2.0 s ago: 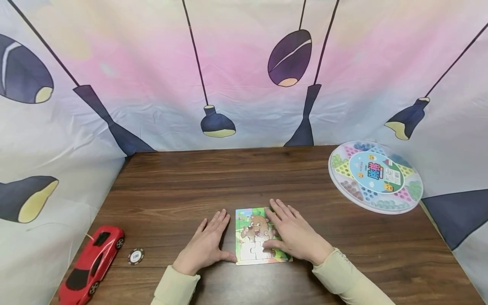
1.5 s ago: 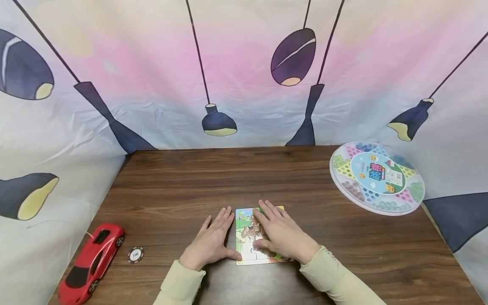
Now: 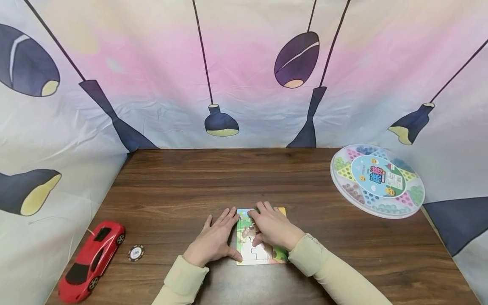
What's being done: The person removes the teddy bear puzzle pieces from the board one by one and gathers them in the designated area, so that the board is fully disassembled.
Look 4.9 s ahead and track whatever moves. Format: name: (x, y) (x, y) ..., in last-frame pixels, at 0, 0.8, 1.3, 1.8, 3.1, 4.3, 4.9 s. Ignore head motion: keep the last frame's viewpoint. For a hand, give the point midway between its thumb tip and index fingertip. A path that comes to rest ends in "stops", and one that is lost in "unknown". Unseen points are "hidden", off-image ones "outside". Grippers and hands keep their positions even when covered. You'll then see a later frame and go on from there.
blue sky and green corner puzzle piece: (244, 216) (244, 216) (243, 215) (244, 216) (245, 216) (245, 217) (256, 215)
right hand: (243, 230) (242, 230) (242, 230) (242, 229) (242, 229) (241, 218) (252, 216)

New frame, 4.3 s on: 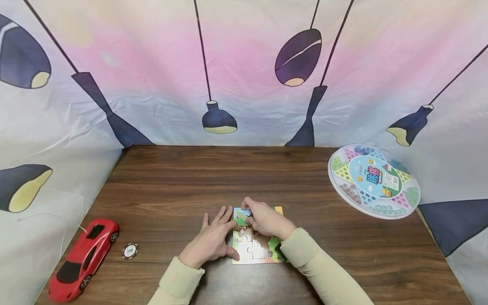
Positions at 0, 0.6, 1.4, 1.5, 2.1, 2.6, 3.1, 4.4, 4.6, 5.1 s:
blue sky and green corner puzzle piece: (242, 216) (254, 215) (307, 219) stops
left hand: (234, 245) (234, 247) (231, 235) (231, 235) unknown
right hand: (238, 217) (249, 215) (304, 215) (304, 215) (304, 216) (304, 216) (302, 212) (256, 225) stops

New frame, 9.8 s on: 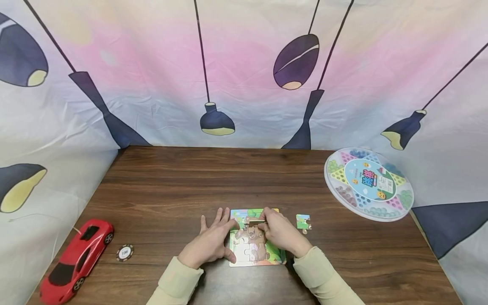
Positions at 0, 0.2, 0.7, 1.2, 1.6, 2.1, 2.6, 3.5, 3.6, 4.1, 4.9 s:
brown bear head puzzle piece: (256, 218) (256, 218) (255, 217) (256, 218) (256, 217) (256, 216) (256, 217) (267, 221) (277, 220) (323, 218) (327, 223)
left hand: (231, 247) (231, 249) (231, 249) (234, 243) (235, 246) (237, 245) (239, 242) (240, 240) (237, 236) unknown
right hand: (253, 226) (254, 226) (254, 226) (254, 226) (254, 226) (253, 224) (253, 224) (267, 219) (276, 217) (325, 215) (328, 222)

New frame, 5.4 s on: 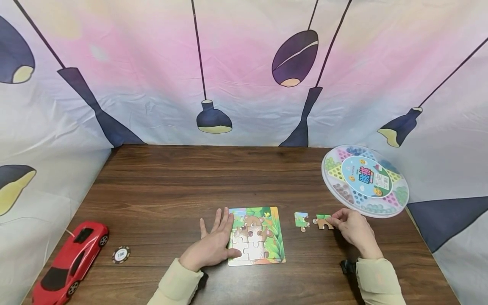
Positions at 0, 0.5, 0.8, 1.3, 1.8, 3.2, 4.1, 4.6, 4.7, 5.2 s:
right hand: (325, 221) (325, 221) (325, 221) (326, 220) (314, 213) (259, 229) (261, 226) stops

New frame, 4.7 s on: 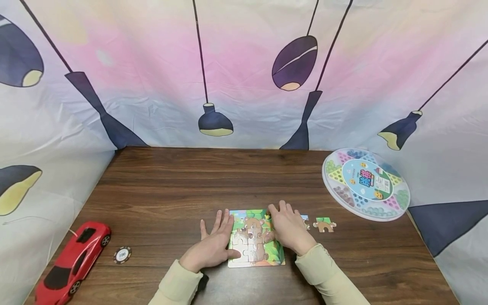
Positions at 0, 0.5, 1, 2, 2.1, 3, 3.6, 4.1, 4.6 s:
green and orange corner puzzle piece: (268, 216) (268, 216) (268, 216) (272, 217) (277, 216) (345, 220) stops
right hand: (261, 228) (261, 227) (260, 226) (267, 220) (272, 220) (343, 222) (345, 226) stops

